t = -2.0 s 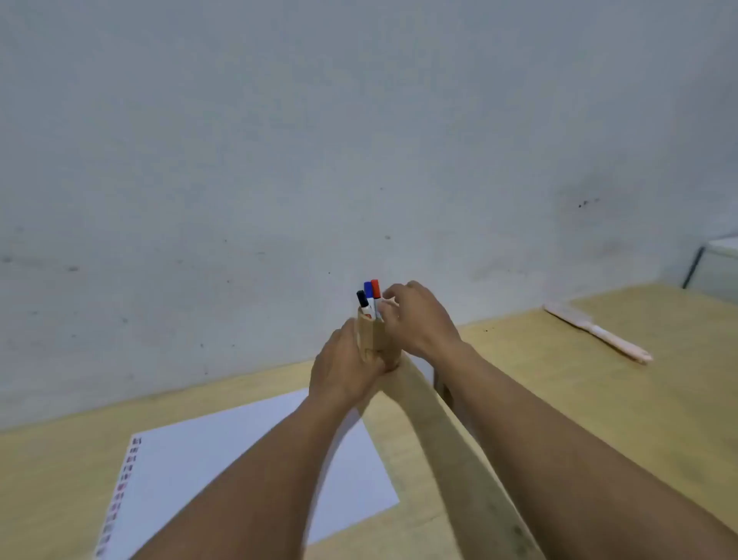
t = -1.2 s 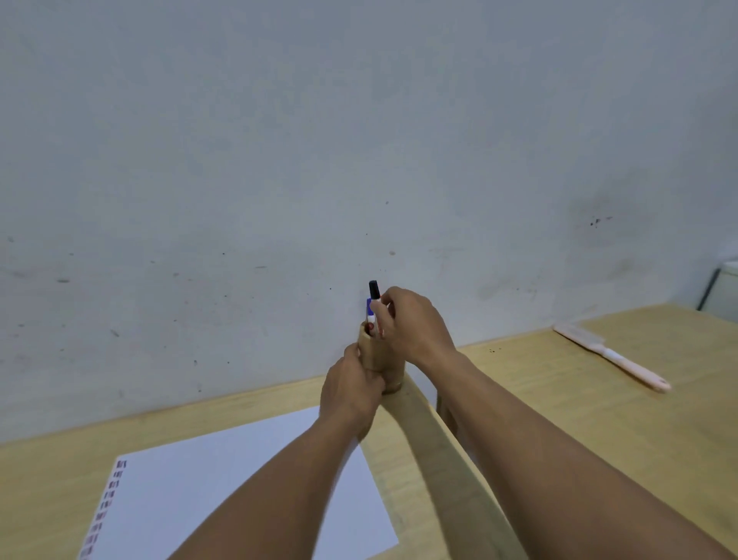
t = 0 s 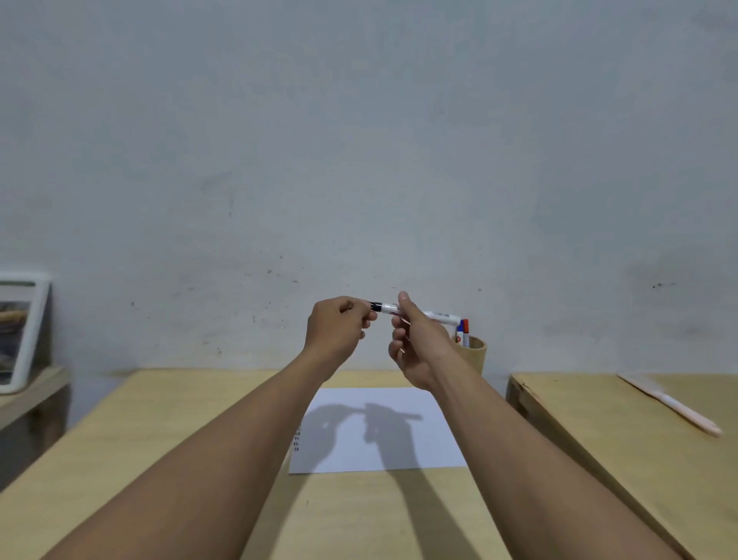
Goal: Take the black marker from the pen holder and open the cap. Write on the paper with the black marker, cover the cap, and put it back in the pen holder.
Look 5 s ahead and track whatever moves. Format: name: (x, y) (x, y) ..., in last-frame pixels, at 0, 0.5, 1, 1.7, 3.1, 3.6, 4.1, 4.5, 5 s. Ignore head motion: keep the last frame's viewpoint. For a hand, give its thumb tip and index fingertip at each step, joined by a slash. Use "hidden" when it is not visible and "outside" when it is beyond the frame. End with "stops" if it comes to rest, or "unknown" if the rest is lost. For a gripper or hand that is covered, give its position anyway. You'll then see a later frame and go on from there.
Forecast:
black marker: (415, 313) (367, 340) (341, 381) (320, 418) (368, 371) (393, 356) (387, 350) (425, 349) (484, 326)
black marker cap: (374, 306) (320, 342) (304, 379) (287, 422) (316, 382) (342, 360) (356, 341) (398, 320) (480, 296)
left hand: (361, 304)/(374, 312) (315, 333)/(320, 348) (276, 424)/(281, 428) (268, 433)/(267, 413) (312, 376)/(317, 380) (335, 359)/(342, 358) (350, 339)/(361, 338) (391, 315)/(401, 312) (441, 331)/(436, 324)
right hand: (399, 294)/(390, 309) (347, 330)/(341, 339) (315, 385)/(315, 398) (298, 432)/(304, 449) (351, 367)/(349, 375) (372, 350)/(369, 357) (396, 341)/(383, 348) (430, 353)/(425, 349) (485, 323)/(479, 326)

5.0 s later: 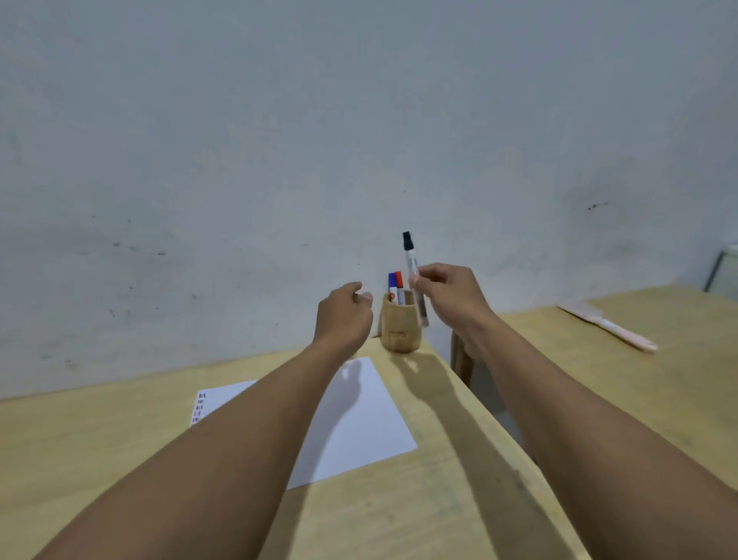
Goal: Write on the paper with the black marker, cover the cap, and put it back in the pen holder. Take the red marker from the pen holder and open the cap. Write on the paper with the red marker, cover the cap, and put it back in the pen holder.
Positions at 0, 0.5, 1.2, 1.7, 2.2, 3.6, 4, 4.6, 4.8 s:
black marker: (415, 278) (401, 284) (393, 300) stops
black marker cap: (407, 240) (401, 255) (388, 289) stops
red marker: (401, 300) (401, 300) (401, 300) (409, 282) (391, 272) (222, 383) (205, 425) (198, 451) (199, 449)
red marker cap: (399, 279) (399, 279) (399, 279) (406, 256) (363, 251) (152, 409) (155, 438) (154, 452) (154, 452)
left hand: (365, 292)/(360, 283) (417, 336)/(387, 320) (419, 324)/(392, 318) (417, 326)/(389, 318) (331, 282)/(331, 271) (163, 411)/(157, 406) (153, 448)/(158, 420) (141, 493)/(140, 451) (140, 494)/(141, 452)
right hand: (416, 275)/(410, 278) (404, 285)/(404, 291) (402, 293)/(400, 293) (405, 267)/(410, 267) (376, 256)/(374, 255) (200, 397)/(193, 405) (180, 452)/(190, 455) (178, 469)/(188, 486) (180, 467)/(190, 480)

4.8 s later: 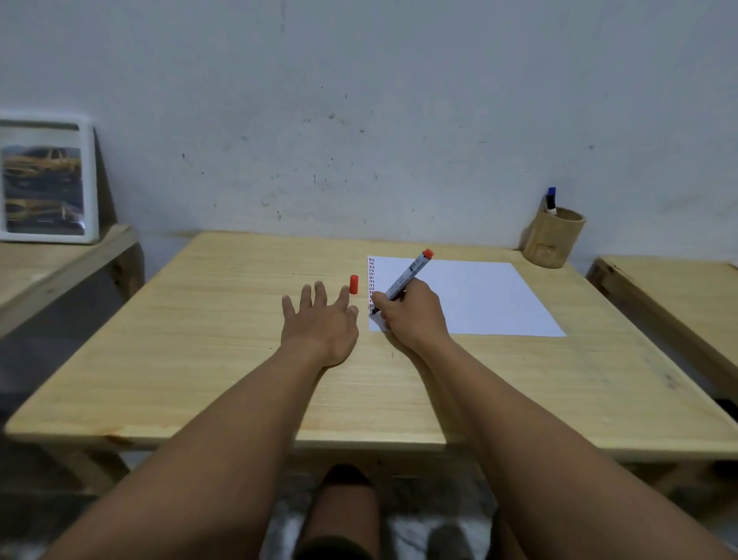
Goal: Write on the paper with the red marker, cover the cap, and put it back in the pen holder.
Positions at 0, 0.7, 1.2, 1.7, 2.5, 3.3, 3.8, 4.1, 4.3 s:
red marker: (402, 282) (423, 269) (453, 244) (494, 217) (512, 227) (603, 176) (565, 207) (553, 215) (553, 215)
red marker cap: (354, 284) (354, 284) (381, 249) (438, 218) (492, 186) (620, 147) (567, 182) (550, 201) (550, 201)
left hand: (348, 306)/(341, 282) (354, 276)/(345, 255) (375, 238)/(380, 245) (433, 205)/(434, 215) (495, 168)/(499, 177) (555, 237)/(527, 202) (562, 250)/(542, 234) (564, 247)/(537, 233) (567, 247)/(537, 231)
right hand: (379, 295)/(385, 305) (391, 276)/(396, 281) (435, 246)/(432, 250) (481, 215)/(473, 220) (519, 223)/(501, 229) (608, 166)/(603, 168) (570, 207)/(566, 218) (572, 206)/(561, 212) (558, 205)/(557, 211)

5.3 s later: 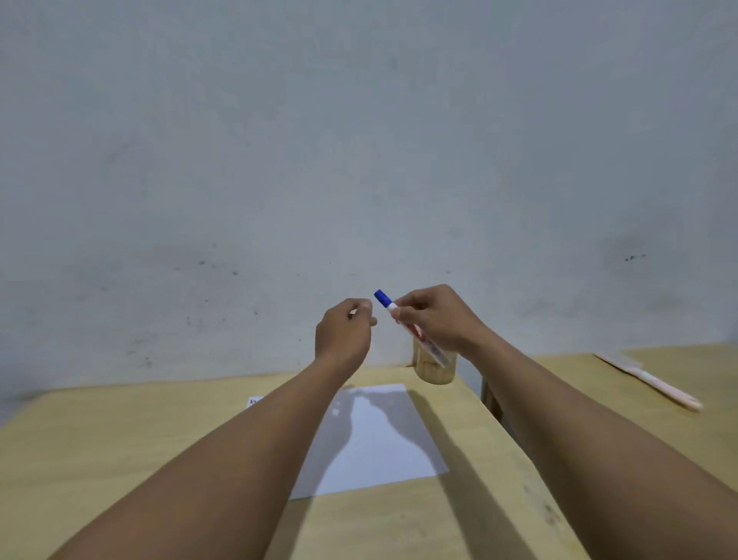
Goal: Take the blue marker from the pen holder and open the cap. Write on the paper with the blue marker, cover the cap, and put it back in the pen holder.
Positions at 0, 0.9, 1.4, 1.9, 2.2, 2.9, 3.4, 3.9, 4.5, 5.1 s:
blue marker: (412, 328) (330, 336) (297, 377) (280, 431) (268, 439) (271, 439) (291, 419) (311, 392) (349, 367) (349, 356)
blue marker cap: (383, 298) (286, 333) (222, 401) (224, 434) (225, 441) (225, 441) (223, 437) (250, 391) (299, 373) (302, 356)
left hand: (363, 299)/(375, 305) (275, 329)/(286, 334) (220, 402)/(221, 392) (217, 442)/(218, 420) (200, 463)/(199, 449) (202, 465)/(200, 438) (216, 446)/(223, 453) (239, 382)/(248, 389) (286, 366)/(296, 371) (288, 355)/(301, 358)
right hand: (392, 307)/(391, 313) (302, 328)/(294, 339) (272, 386)/(261, 393) (250, 451)/(264, 466) (238, 460)/(251, 476) (244, 460)/(253, 477) (256, 431)/(266, 434) (295, 391)/(286, 402) (321, 367)/(320, 372) (335, 352)/(337, 355)

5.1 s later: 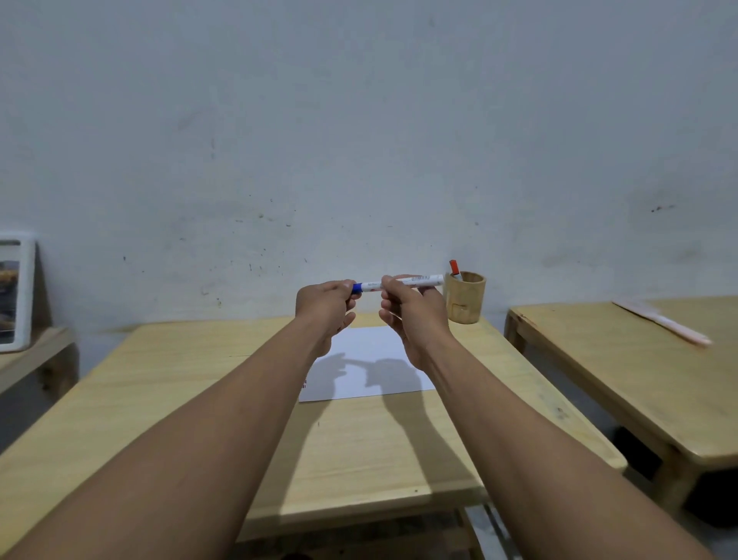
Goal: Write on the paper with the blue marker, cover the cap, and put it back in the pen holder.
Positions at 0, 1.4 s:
blue marker: (398, 283) (480, 254)
blue marker cap: (356, 288) (487, 231)
left hand: (347, 285)/(357, 287) (475, 303)/(450, 286)
right hand: (387, 279)/(388, 282) (478, 254)/(481, 252)

